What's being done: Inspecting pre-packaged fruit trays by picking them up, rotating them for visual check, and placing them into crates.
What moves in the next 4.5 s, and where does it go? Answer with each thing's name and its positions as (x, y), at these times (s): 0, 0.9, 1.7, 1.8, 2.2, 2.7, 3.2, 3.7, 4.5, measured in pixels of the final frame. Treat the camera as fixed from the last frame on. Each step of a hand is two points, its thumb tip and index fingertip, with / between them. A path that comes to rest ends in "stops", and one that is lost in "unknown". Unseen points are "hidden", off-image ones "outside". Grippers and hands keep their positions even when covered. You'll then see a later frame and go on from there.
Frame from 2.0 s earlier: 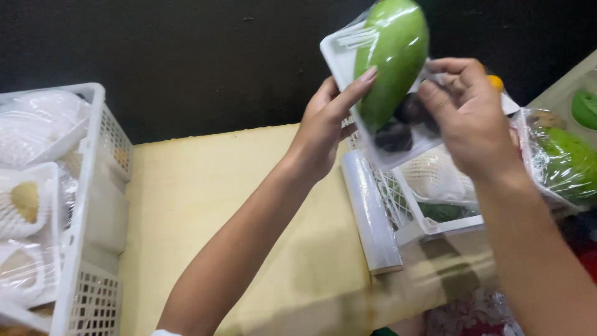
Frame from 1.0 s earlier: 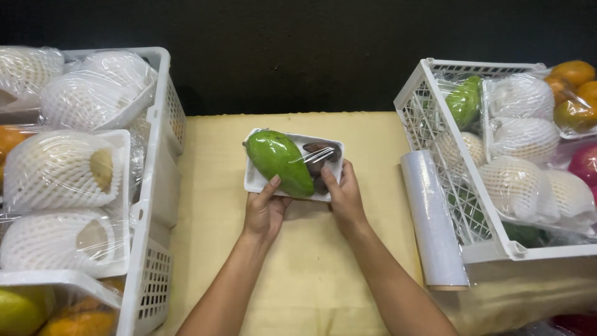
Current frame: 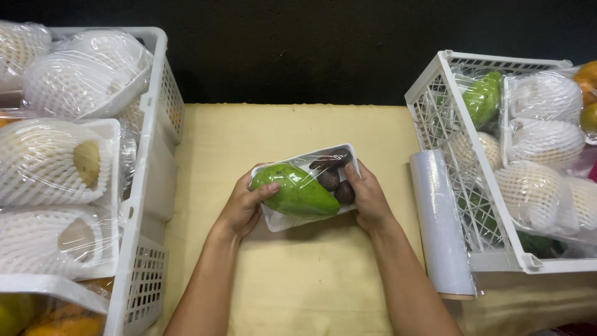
wrapped tray of green mango and dark fruits: (306, 187) (300, 207) (300, 201) (300, 200) (299, 205) (300, 203) (293, 196) (273, 179) (302, 187)
left hand: (279, 184)/(281, 163) (298, 192)/(299, 175) (260, 167)/(293, 169) (259, 167)/(291, 166) (262, 162)/(297, 164) (254, 163)/(290, 157) (244, 157)/(276, 156) (213, 164)/(241, 153) (255, 163)/(275, 168)
right hand: (346, 163)/(332, 157) (344, 164)/(325, 160) (339, 165)/(319, 166) (336, 170)/(323, 168) (337, 167)/(332, 165) (312, 182)/(312, 178) (310, 192)/(303, 190) (330, 174)/(301, 171) (349, 160)/(335, 166)

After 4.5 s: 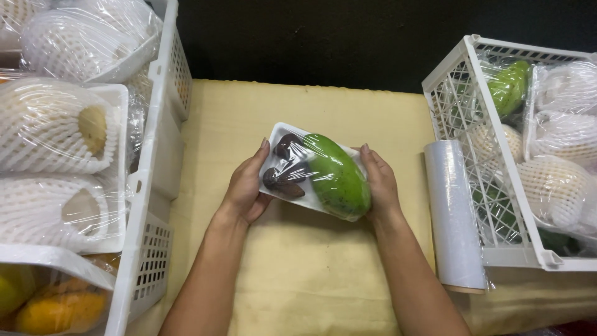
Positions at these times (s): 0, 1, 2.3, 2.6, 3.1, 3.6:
wrapped tray of green mango and dark fruits: (315, 173) (311, 165) (307, 207) (311, 198) (316, 169) (322, 163)
left hand: (267, 144)/(288, 151) (257, 143)/(286, 135) (266, 156)/(321, 159) (251, 148)/(310, 149) (259, 146)/(288, 142) (273, 151)/(296, 141)
right hand: (367, 147)/(351, 153) (366, 149)/(349, 137) (351, 170)/(331, 159) (360, 164)/(340, 154) (368, 154)/(352, 143) (374, 151)/(359, 140)

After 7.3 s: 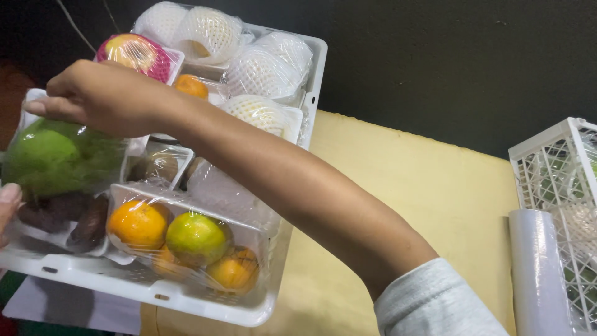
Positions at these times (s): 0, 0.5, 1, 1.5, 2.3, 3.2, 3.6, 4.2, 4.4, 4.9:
wrapped tray of green mango and dark fruits: (67, 173) (70, 177) (87, 176) hidden hidden hidden hidden hidden hidden hidden
right hand: (27, 107)/(73, 119) (65, 135)/(83, 123) (401, 172)/(389, 139) (433, 267)/(442, 241) (429, 277)/(437, 257) outside outside outside outside outside

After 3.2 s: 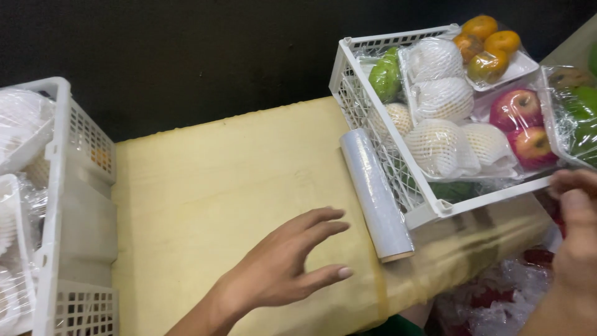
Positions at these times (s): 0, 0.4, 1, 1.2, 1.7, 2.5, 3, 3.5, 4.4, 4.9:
wrapped tray of green mango, orange and kiwi: (575, 117) (575, 117) outside outside outside (279, 166) (240, 193) (251, 190) (252, 196) (247, 198)
left hand: (346, 271)/(345, 224) (573, 184)/(555, 145) outside/(563, 105) outside/(571, 113) outside (278, 184)/(280, 153) (241, 199)/(241, 175) (219, 186)/(224, 188) (232, 193)/(235, 192) (233, 195)/(227, 187)
right hand: (564, 195)/(564, 177) outside outside (594, 154)/outside outside (306, 228)/(346, 155) (263, 190)/(265, 166) (269, 197)/(274, 168) (263, 214)/(270, 169) (266, 213)/(269, 169)

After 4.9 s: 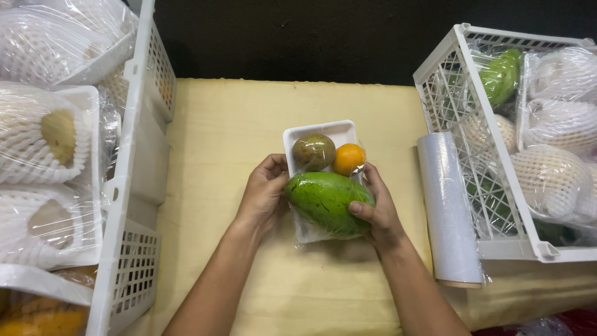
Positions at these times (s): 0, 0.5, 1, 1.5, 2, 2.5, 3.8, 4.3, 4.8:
wrapped tray of green mango, orange and kiwi: (326, 183) (330, 180) (319, 192) (307, 171) (338, 168) (325, 243) (320, 197) (325, 200) (322, 196)
left hand: (302, 173)/(294, 162) (296, 162)/(315, 160) (308, 169)/(317, 171) (264, 149)/(286, 145) (276, 161)/(317, 148) (314, 194)/(336, 207) (311, 188)/(325, 166) (326, 193)/(331, 171) (320, 182)/(328, 167)
right hand: (348, 206)/(349, 156) (347, 199)/(350, 157) (339, 218)/(338, 167) (375, 176)/(355, 155) (392, 163)/(366, 152) (351, 207)/(339, 197) (390, 162)/(388, 165) (370, 172)/(360, 171) (398, 206)/(369, 154)

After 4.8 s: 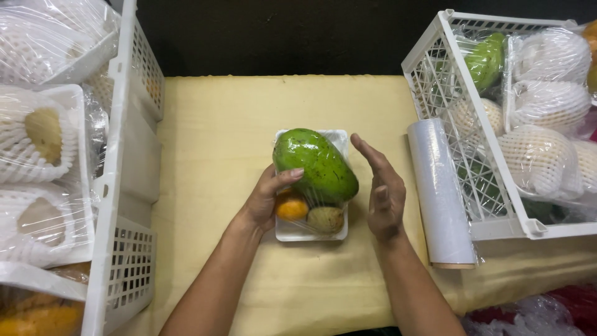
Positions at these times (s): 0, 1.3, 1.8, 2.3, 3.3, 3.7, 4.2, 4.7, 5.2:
wrapped tray of green mango, orange and kiwi: (312, 185) (304, 184) (301, 227) hidden outside outside outside stops
left hand: (309, 171)/(318, 156) (293, 159)/(291, 131) (266, 202)/(270, 166) unknown
right hand: (386, 191)/(358, 142) (336, 187)/(345, 140) (351, 224)/(339, 175) (224, 165)/(223, 83) outside outside/(60, 1) outside (368, 143)/(384, 112) (331, 195)/(345, 167)

